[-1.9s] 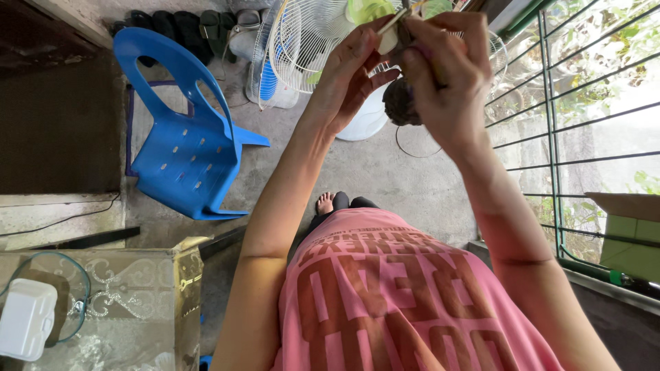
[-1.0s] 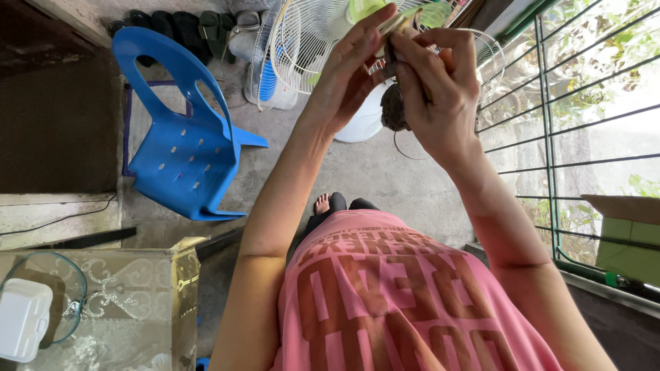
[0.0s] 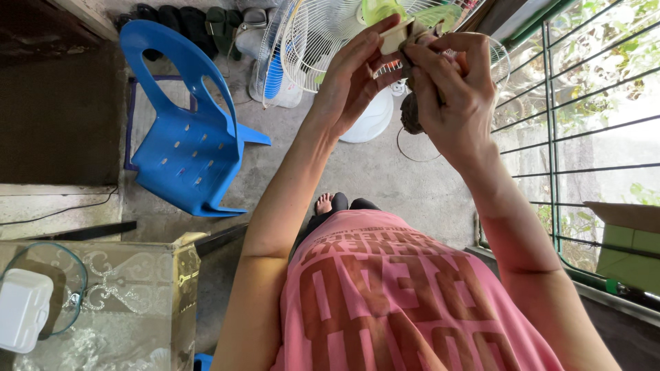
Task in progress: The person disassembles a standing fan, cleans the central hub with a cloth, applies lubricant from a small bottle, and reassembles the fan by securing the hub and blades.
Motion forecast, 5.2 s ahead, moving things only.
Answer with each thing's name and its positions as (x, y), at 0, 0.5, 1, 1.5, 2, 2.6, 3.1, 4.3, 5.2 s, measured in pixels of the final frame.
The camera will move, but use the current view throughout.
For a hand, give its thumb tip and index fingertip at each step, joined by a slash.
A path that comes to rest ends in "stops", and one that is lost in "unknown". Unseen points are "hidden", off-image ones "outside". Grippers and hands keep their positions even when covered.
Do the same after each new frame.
dark dirty cleaning cloth: (411, 109) (415, 111) (409, 108) (408, 110) (405, 107) (401, 112) (404, 108) (413, 109) (394, 113)
left hand: (371, 37)/(396, 17) (365, 36)/(396, 17) (378, 42)/(401, 16) (380, 44)/(399, 17) (388, 45)/(399, 18) (385, 44)/(399, 20) (384, 46)/(397, 27) (387, 52)/(395, 26) (364, 39)/(386, 17)
right hand: (419, 59)/(413, 45) (430, 62)/(421, 48) (426, 59)/(415, 43) (430, 59)/(425, 35) (419, 59)/(402, 43) (417, 59)/(408, 42) (421, 56)/(416, 33) (421, 70)/(409, 55) (404, 73)/(394, 55)

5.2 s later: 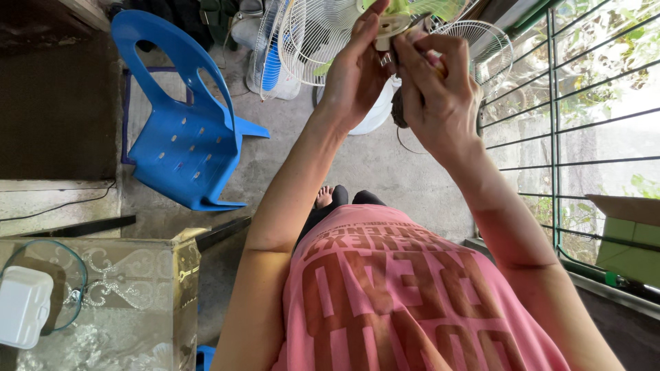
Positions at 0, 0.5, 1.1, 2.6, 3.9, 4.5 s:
cream plastic fan hub cap: (392, 29) (390, 32) (385, 37) (303, 14) (337, 43) (594, 215)
dark dirty cleaning cloth: (400, 103) (399, 104) (397, 106) (337, 97) (361, 128) (570, 278)
left hand: (368, 23)/outside (362, 23)/(392, 7) (355, 22)/(394, 12) (298, 36)/(296, 6) (349, 76)/(317, 23) (576, 240)/(604, 188)
right hand: (410, 60)/(400, 42) (414, 62)/(401, 43) (420, 61)/(414, 46) (327, 50)/(317, 44) (375, 62)/(363, 53) (589, 265)/(607, 251)

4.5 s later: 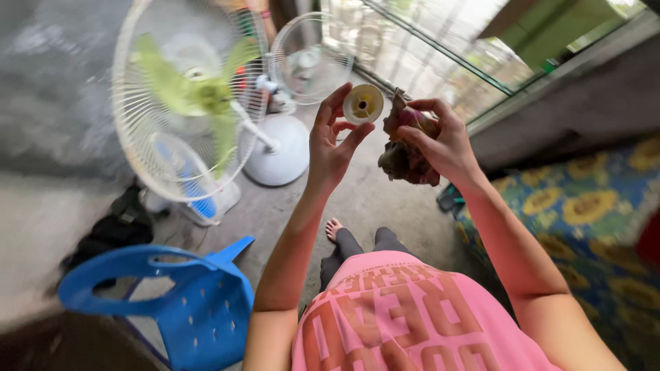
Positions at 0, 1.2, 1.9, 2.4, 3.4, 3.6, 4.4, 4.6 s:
cream plastic fan hub cap: (363, 104) (557, 128) (334, 141) (219, 133) (193, 125) stops
left hand: (373, 128)/(349, 85) (566, 151)/(557, 110) (258, 161)/(252, 141) (158, 162)/(112, 151) (144, 143)/(127, 128) (142, 143)/(129, 131) stops
right hand: (404, 130)/(407, 108) (572, 135)/(541, 124) (348, 141)/(338, 133) (227, 137)/(224, 126) (202, 135)/(203, 118) (201, 137)/(199, 120) (192, 134)/(191, 117) (193, 131)/(195, 119)

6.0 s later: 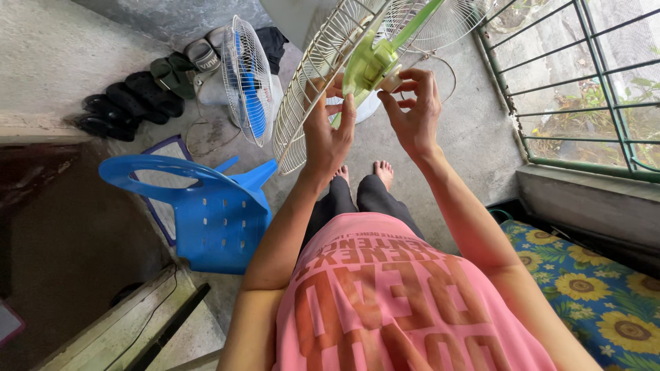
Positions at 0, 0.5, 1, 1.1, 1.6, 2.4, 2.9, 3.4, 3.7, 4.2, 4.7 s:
left hand: (351, 97)/(344, 72) (351, 98)/(343, 77) (351, 100)/(343, 79) (350, 100)/(344, 81) (349, 102)/(341, 86) (347, 102)/(338, 82) (348, 102)/(343, 85) (351, 102)/(344, 84) (351, 103)/(346, 85) (353, 102)/(347, 89) (351, 102)/(344, 84)
right hand: (381, 94)/(402, 75) (384, 94)/(409, 71) (393, 85)/(402, 77) (395, 81)/(401, 78) (391, 84)/(404, 75) (389, 85)/(394, 80) (400, 79)/(388, 86) (395, 83)/(394, 92) (398, 86)/(392, 95) (383, 92)/(402, 83) (404, 95)/(398, 90)

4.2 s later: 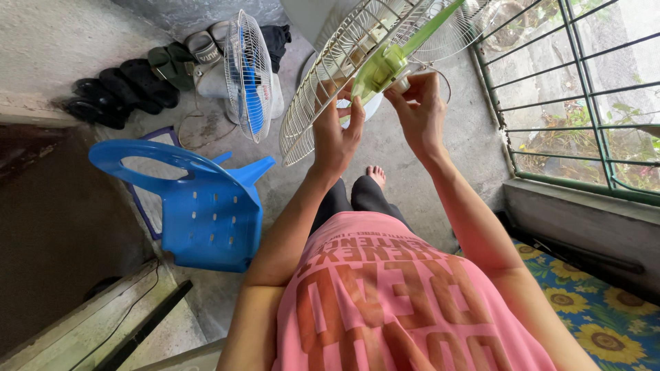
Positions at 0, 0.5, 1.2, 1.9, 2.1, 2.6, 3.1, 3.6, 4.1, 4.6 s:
cream plastic fan hub cap: (399, 82) (400, 90) (400, 83) (406, 95) (410, 96) (425, 103) (434, 109) (437, 113) (434, 116) (426, 117)
left hand: (360, 98)/(355, 84) (359, 98)/(352, 79) (361, 97)/(356, 79) (362, 100)/(357, 82) (364, 101)/(359, 82) (369, 102)/(362, 92) stops
right hand: (389, 90)/(408, 82) (409, 95)/(403, 89) (410, 83)/(402, 85) (420, 100)/(411, 90) (424, 101)/(416, 87) (441, 102)/(412, 95) (447, 99)/(413, 102) (443, 98)/(424, 113) (442, 95)/(418, 111) (442, 95)/(423, 105)

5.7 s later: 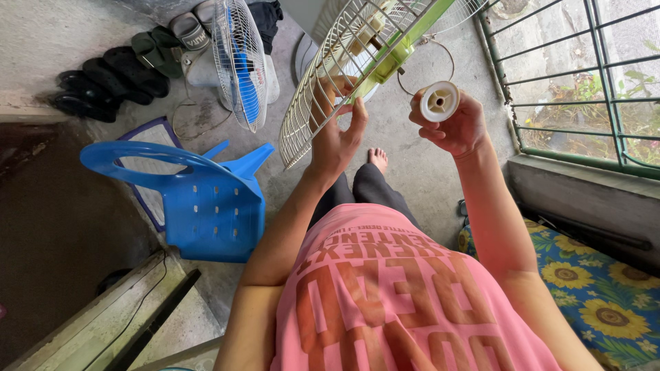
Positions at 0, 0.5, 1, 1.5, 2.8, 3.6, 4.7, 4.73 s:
cream plastic fan hub cap: (439, 101) (435, 97) (436, 99) (424, 87) (410, 72) stops
right hand: (453, 94)/(420, 96) (447, 90)/(419, 93) (445, 76)/(420, 96) (441, 72)/(425, 84) (430, 69)/(415, 73) (423, 63)/(418, 77) (420, 83)/(426, 67) (419, 83)/(426, 67)

